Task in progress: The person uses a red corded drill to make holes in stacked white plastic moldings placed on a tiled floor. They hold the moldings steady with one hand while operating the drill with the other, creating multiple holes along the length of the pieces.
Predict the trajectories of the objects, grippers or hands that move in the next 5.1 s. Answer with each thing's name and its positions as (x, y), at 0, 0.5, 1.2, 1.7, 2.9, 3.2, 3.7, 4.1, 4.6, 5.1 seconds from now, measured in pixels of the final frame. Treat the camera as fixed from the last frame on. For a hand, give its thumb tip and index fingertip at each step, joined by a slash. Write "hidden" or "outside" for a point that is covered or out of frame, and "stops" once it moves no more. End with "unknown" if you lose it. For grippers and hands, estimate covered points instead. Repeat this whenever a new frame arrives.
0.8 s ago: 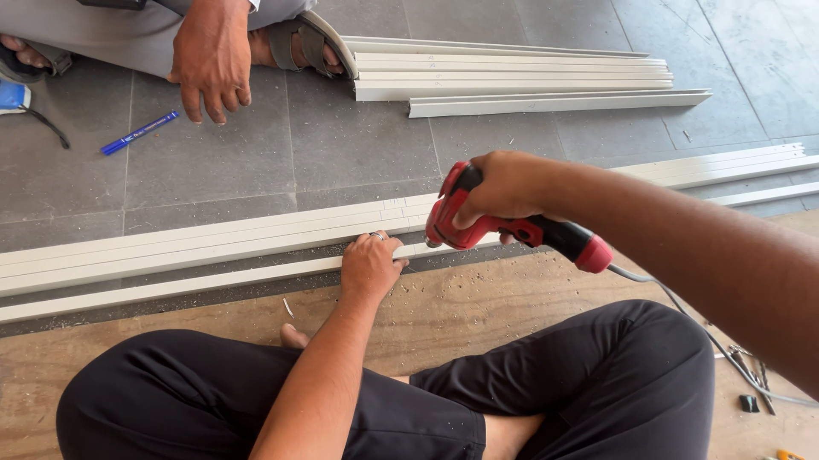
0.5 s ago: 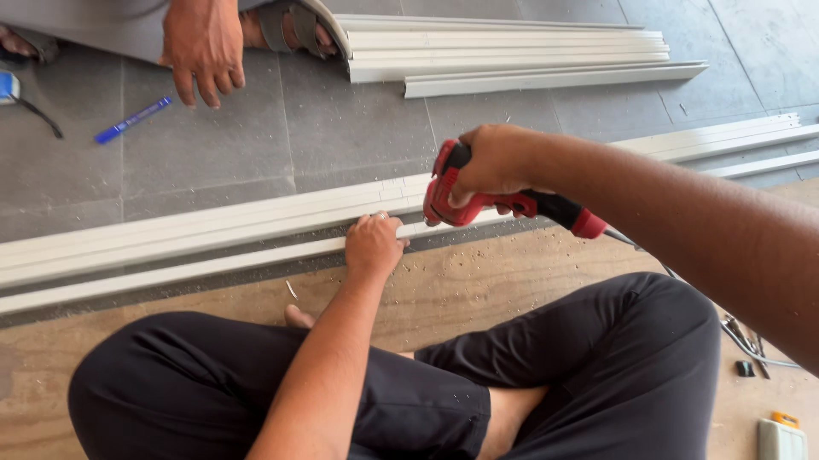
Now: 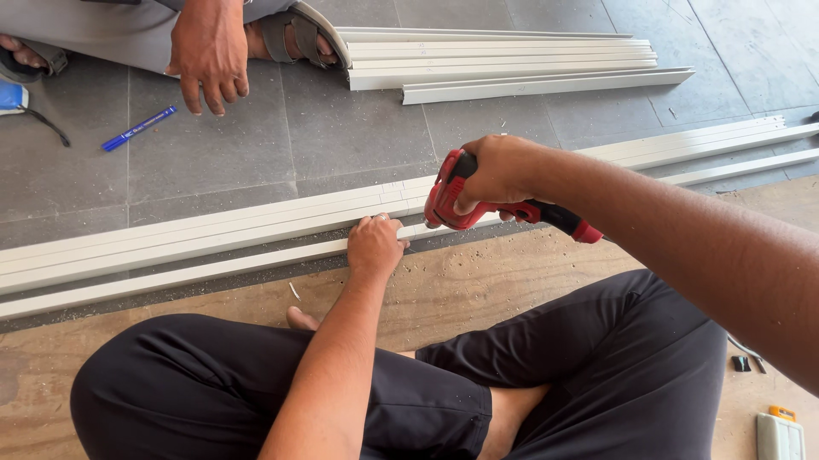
right hand: (466, 210)/(466, 184) (476, 210)/(474, 184) (481, 211)/(477, 176) (478, 215)/(470, 174) (483, 220)/(459, 183) (486, 225)/(457, 184) (485, 213)/(463, 178) (490, 203)/(483, 170) stops

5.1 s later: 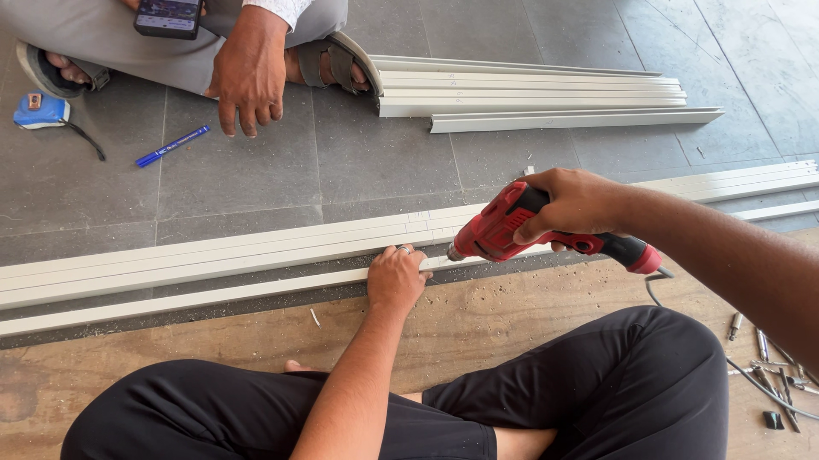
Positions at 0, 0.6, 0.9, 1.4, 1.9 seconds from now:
right hand: (515, 241)/(510, 205) (515, 242)/(510, 205) (513, 240)/(510, 204) (504, 223)/(514, 222) (488, 237)/(497, 217)

